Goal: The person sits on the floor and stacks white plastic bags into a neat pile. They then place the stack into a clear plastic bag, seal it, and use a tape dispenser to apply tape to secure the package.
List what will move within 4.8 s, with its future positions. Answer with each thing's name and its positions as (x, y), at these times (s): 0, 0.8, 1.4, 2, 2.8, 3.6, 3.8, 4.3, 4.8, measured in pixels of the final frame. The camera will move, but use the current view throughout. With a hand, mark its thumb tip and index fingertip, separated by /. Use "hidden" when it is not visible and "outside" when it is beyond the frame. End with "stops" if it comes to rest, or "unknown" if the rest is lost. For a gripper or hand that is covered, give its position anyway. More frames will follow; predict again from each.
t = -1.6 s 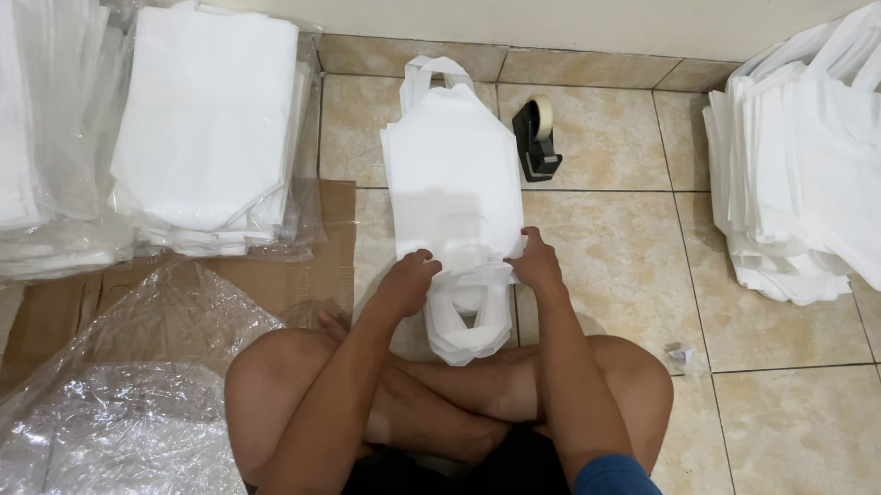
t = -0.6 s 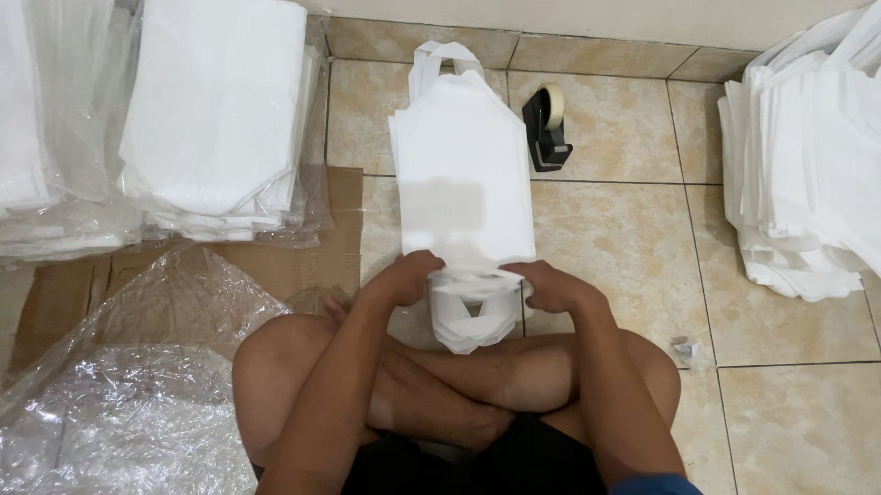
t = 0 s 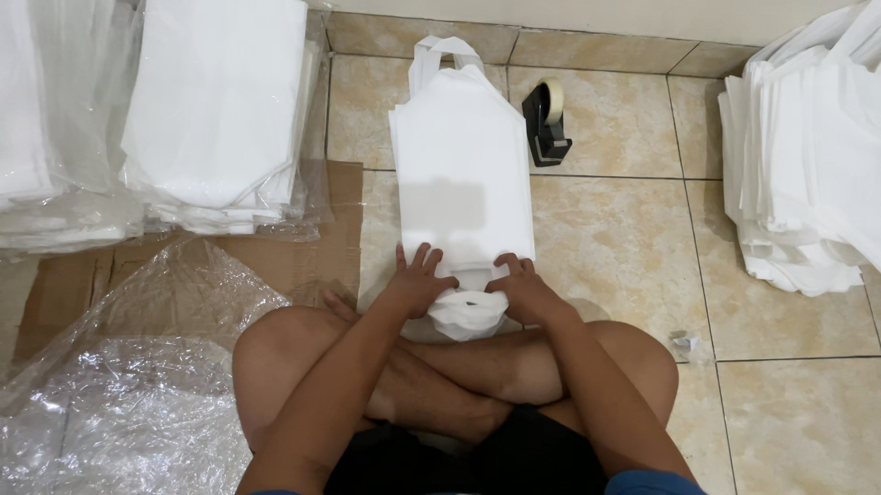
stack of white bags: (464, 176) (466, 177) (462, 165) (467, 165) (477, 195) stops
left hand: (418, 303)/(454, 285) (437, 279)/(464, 262) (467, 236)/(454, 223) (408, 192)/(394, 214) (441, 237)/(423, 231) (463, 226)/(415, 213) (473, 246)/(412, 201) (476, 247)/(422, 204) (461, 244)/(420, 205)
right hand: (506, 308)/(483, 295) (504, 321)/(489, 266) (506, 240)/(507, 241) (522, 216)/(514, 222) (509, 289)/(508, 297) (491, 236)/(507, 231) (491, 239)/(514, 232) (491, 236)/(536, 227) (492, 232)/(534, 225)

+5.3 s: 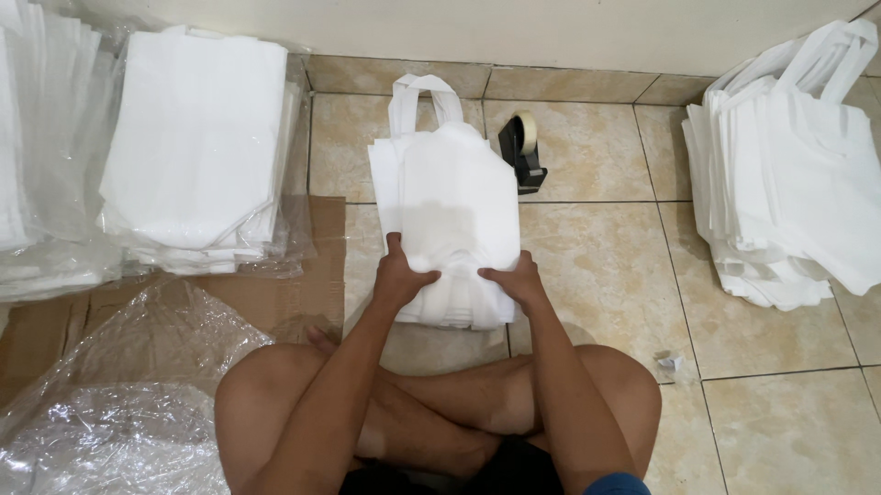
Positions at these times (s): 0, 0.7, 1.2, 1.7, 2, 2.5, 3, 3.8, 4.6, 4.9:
stack of white bags: (458, 227) (466, 209) (471, 206) (496, 181) (501, 175) (461, 219) (449, 246) (474, 253) (531, 216) (529, 216)
stack of white bags: (385, 190) (385, 190) (385, 190) (385, 190) (385, 190) (381, 201) (398, 134) (387, 197) (342, 190) (342, 190)
left hand: (439, 274)/(402, 240) (438, 266)/(403, 231) (441, 265)/(407, 228) (434, 249)/(425, 218) (426, 208)/(426, 206) (385, 147)/(369, 138) (417, 114)/(384, 93) (408, 168)/(427, 139) (438, 197)/(435, 167) (438, 194)/(434, 172)
right hand: (480, 270)/(511, 256) (478, 259)/(508, 240) (486, 261)/(507, 236) (497, 255)/(512, 233) (507, 249)/(520, 227) (484, 265)/(495, 250) (477, 276)/(488, 265) (512, 276)/(512, 267) (553, 255)/(564, 246) (552, 253)/(569, 243)

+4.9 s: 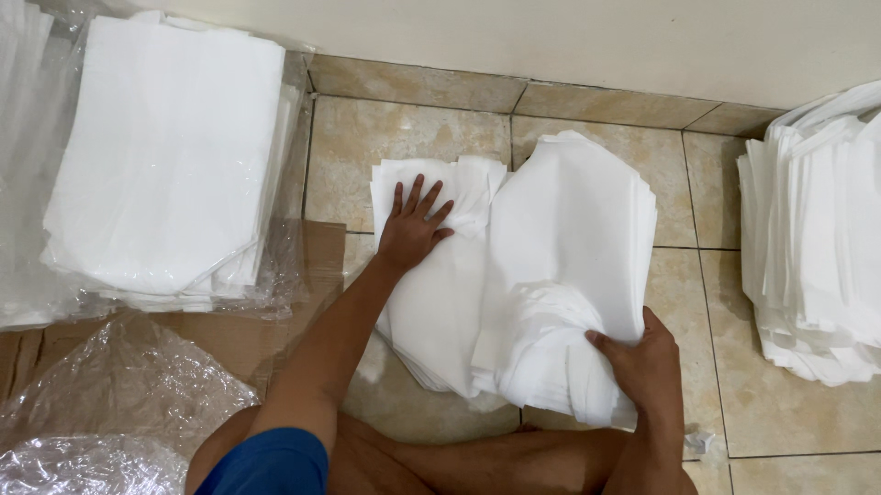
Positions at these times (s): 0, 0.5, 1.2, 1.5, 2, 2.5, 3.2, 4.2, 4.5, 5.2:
stack of white bags: (564, 282) (568, 236) (463, 242) (455, 250) (452, 253) (451, 261) (450, 274) (450, 269) (449, 269) (448, 261)
left hand: (454, 229)/(451, 203) (447, 229)/(447, 214) (430, 232)/(431, 219) (416, 247)/(419, 236) (407, 221)/(414, 212) (382, 196)/(397, 188) (408, 366)/(362, 347) (414, 358)/(392, 343) (413, 355)/(392, 328) (397, 322)/(374, 306)
right hand: (591, 335)/(609, 320) (597, 284)/(619, 242) (431, 295)/(426, 279) (409, 299)/(411, 288) (496, 271)/(528, 253) (484, 299)/(514, 282) (493, 322)/(530, 299) (481, 332)/(514, 299) (481, 334)/(512, 301) (483, 323)/(517, 294)

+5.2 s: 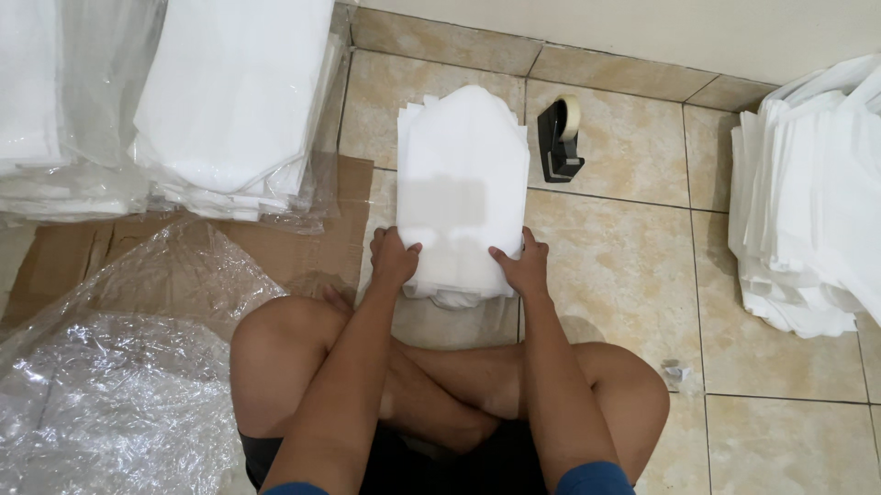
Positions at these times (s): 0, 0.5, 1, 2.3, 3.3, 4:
stack of white bags: (358, 92) (358, 92) (358, 92) (358, 92) (338, 14) (385, 81)
left hand: (416, 243)/(396, 232) (423, 222)/(395, 210) (427, 184)/(409, 167) (433, 193)/(448, 169) (432, 202)/(446, 174) (425, 192)/(436, 166)
right hand: (491, 248)/(522, 229) (493, 245)/(526, 229) (492, 245)/(525, 227) (540, 75)/(537, 67) (468, 84)/(459, 89) (470, 139)/(466, 144)

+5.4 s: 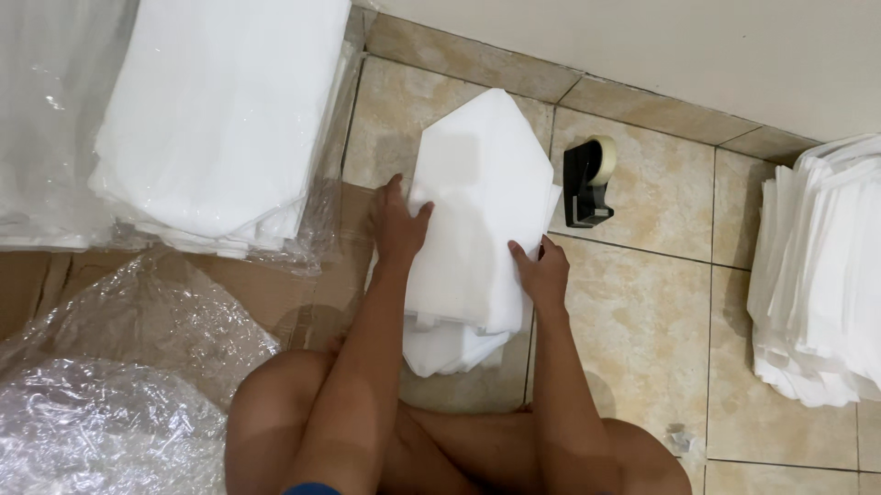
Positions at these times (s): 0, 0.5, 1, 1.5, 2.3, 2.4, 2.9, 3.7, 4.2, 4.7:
stack of white bags: (476, 216) (481, 230) (487, 230) (492, 228) stops
stack of white bags: (447, 346) (448, 353) (465, 361) (470, 356) (465, 352) stops
clear plastic bag: (121, 364) (121, 364) (121, 364) (121, 364) (121, 364) (121, 364) (121, 364) (62, 457) (91, 430) (91, 421)
left hand: (428, 202)/(395, 177) (424, 261)/(399, 240) (432, 273)/(412, 246) (455, 207)/(429, 188) (436, 279)/(418, 249) (439, 279)/(416, 248) (386, 270)/(367, 240) (189, 385)/(157, 357) (224, 310)/(213, 307) (192, 333)/(169, 324)
right hand: (509, 241)/(535, 237) (515, 265)/(537, 270) (518, 273)/(537, 273) (554, 231)/(571, 230) (522, 279)/(552, 272) (522, 279)/(554, 269) (529, 263)/(544, 245) (188, 358)/(185, 332) (248, 327)/(234, 318) (206, 325)/(205, 309)

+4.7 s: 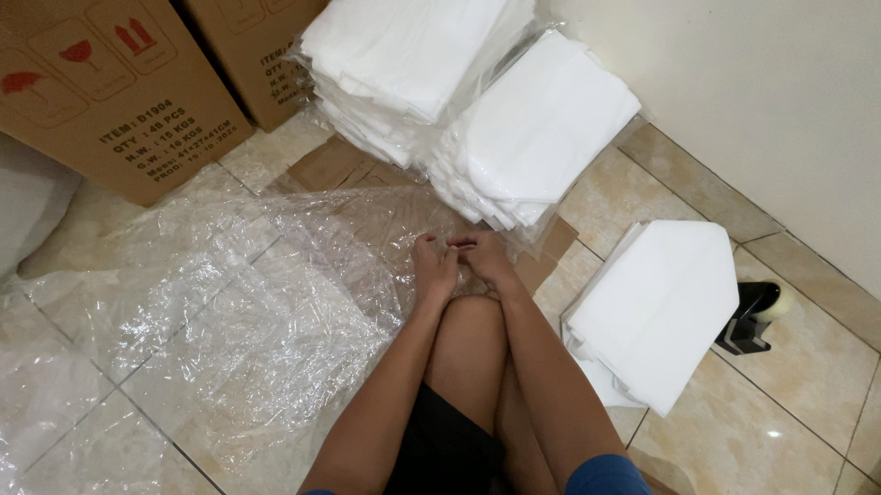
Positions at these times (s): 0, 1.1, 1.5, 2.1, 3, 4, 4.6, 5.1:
clear plastic bag: (317, 275) (414, 231) (618, 249) (626, 229) (615, 242) (625, 254) (626, 260) (658, 290)
left hand: (452, 249)/(434, 237) (502, 270)/(491, 268) (712, 375)/(707, 355) (667, 371)/(673, 333) (678, 304)/(680, 295) (668, 348)/(681, 314) (656, 268)/(652, 287) (710, 303)/(667, 273)
right hand: (449, 252)/(448, 243) (552, 244)/(573, 222) (799, 356)/(814, 353) (702, 349)/(686, 351) (666, 353)/(667, 359) (741, 366)/(741, 365) (752, 387)/(797, 368) (748, 388)/(838, 380)

